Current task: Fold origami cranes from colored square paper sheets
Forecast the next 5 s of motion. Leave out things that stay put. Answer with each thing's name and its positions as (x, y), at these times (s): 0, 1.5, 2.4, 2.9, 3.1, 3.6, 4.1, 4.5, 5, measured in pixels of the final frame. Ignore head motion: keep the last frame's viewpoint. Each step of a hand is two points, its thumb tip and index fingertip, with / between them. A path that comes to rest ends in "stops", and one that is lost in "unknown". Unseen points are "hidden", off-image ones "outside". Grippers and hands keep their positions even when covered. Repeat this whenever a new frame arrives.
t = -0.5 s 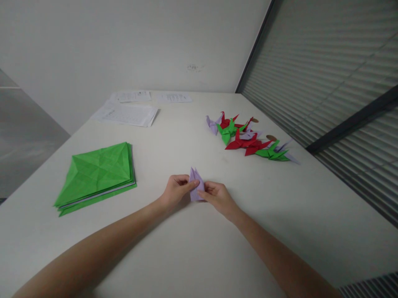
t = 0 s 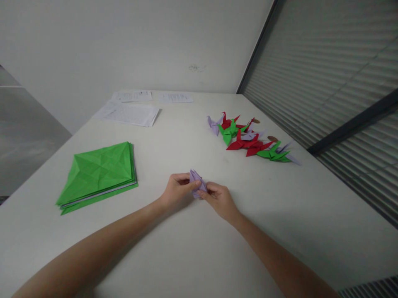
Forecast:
lavender origami crane: (198, 185) (202, 177) (203, 183) (203, 184) (203, 184) (203, 184) (202, 185) (205, 180) (202, 180)
left hand: (202, 183)/(201, 184) (203, 185)/(196, 173) (203, 185)/(200, 182) (204, 187)/(200, 178) (204, 187)/(199, 172) (203, 184)/(197, 172) (203, 186)/(194, 172) (203, 188)/(204, 183) (203, 184)/(196, 173)
right hand: (197, 191)/(203, 199) (204, 184)/(207, 182) (206, 184)/(203, 184) (204, 184)/(208, 172) (204, 184)/(207, 173) (204, 184)/(205, 169) (203, 185)/(204, 169) (204, 185)/(205, 186) (205, 183)/(208, 176)

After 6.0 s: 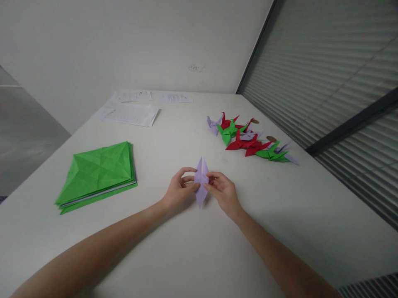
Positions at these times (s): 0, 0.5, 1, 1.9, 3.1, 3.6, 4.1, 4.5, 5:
lavender origami crane: (201, 183) (201, 183) (202, 183) (202, 187) (188, 211) (189, 208) (189, 207) (190, 205) (190, 203)
left hand: (202, 185)/(198, 174) (202, 184)/(196, 174) (203, 184)/(198, 174) (202, 183)/(202, 182) (204, 193)/(197, 197) (207, 192)/(200, 195) (204, 187)/(202, 191) (206, 188)/(202, 191) (205, 185)/(201, 188)
right hand: (203, 185)/(205, 177) (202, 184)/(204, 177) (203, 185)/(204, 177) (201, 189)/(209, 194) (203, 192)/(203, 189) (206, 192)/(206, 191) (208, 187)/(204, 189) stops

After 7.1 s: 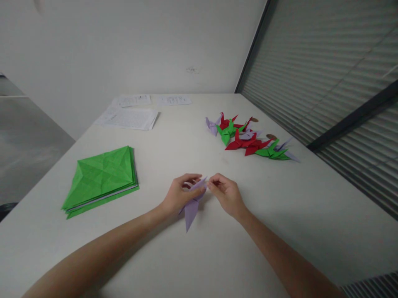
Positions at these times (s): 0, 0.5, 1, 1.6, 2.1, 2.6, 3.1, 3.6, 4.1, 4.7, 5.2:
lavender origami crane: (192, 204) (199, 180) (204, 184) (206, 189) (206, 189) (209, 188) stops
left hand: (206, 189)/(199, 182) (203, 183)/(199, 181) (209, 192)/(204, 193) (207, 192)/(206, 202) (208, 192)/(206, 199) (205, 189)/(202, 202) (205, 189)/(204, 201) (207, 193)/(202, 200) (205, 194)/(203, 203) stops
right hand: (208, 182)/(209, 186) (215, 182)/(214, 186) (206, 182)/(207, 182) (206, 180)/(205, 185) (206, 180)/(206, 187) (211, 176)/(212, 182) stops

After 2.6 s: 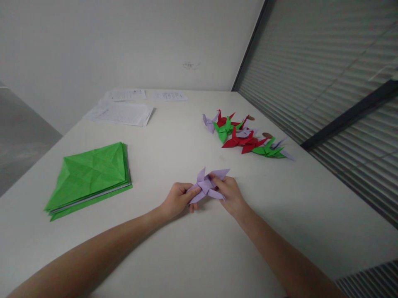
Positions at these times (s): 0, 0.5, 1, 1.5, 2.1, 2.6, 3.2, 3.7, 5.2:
lavender origami crane: (206, 186) (206, 186) (206, 185) (207, 185) (207, 186) (207, 185) (207, 185) (207, 184) (222, 154)
left hand: (202, 187)/(199, 201) (202, 188)/(201, 200) (204, 192)/(199, 199) (203, 193)/(200, 201) (204, 195)/(203, 203) (202, 193)/(202, 201) (203, 193)/(202, 202) (202, 191)/(202, 201) (183, 168)/(195, 180)
right hand: (209, 174)/(209, 181) (212, 171)/(212, 178) (209, 174)/(208, 179) (210, 173)/(209, 179) (211, 173)/(209, 179) (211, 173)/(209, 178) (211, 173)/(210, 178) (211, 173)/(210, 177) (222, 166)/(225, 162)

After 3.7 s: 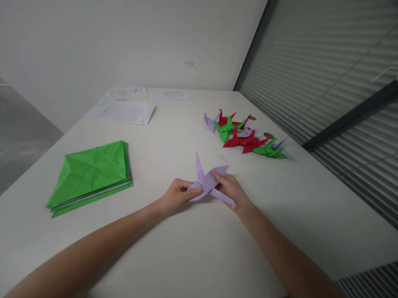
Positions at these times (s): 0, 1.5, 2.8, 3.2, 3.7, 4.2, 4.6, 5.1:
lavender origami crane: (208, 183) (223, 153) (209, 127) stops
left hand: (202, 190)/(202, 200) (184, 167)/(196, 178) (188, 170)/(198, 180) (198, 178)/(202, 187) (162, 192)/(167, 186) unknown
right hand: (211, 172)/(211, 176) (223, 165)/(226, 161) (212, 138)/(214, 132) (196, 166)/(194, 166) (198, 175)/(194, 177) stops

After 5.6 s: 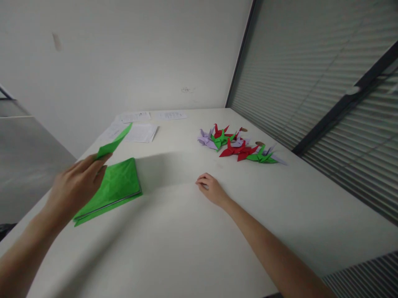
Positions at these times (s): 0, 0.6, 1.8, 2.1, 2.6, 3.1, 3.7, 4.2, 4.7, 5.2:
green square paper sheet: (111, 147) (178, 174) (196, 187) (197, 186) (194, 180) (190, 184) (192, 191) stops
left hand: (110, 171)/(115, 158) (159, 172)/(156, 160) (186, 225)/(192, 202) (185, 220)/(192, 202) (178, 202)/(188, 197) (168, 182)/(168, 187) (172, 185)/(163, 167) (192, 222)/(191, 188) stops
right hand: (199, 184)/(194, 186) (213, 168)/(199, 168) (201, 194)/(196, 185) (198, 220)/(190, 198) (198, 201)/(193, 201) (220, 184)/(210, 169) (209, 185)/(211, 167) (184, 207)/(182, 185) (201, 186)/(206, 171) (181, 188)/(184, 173)

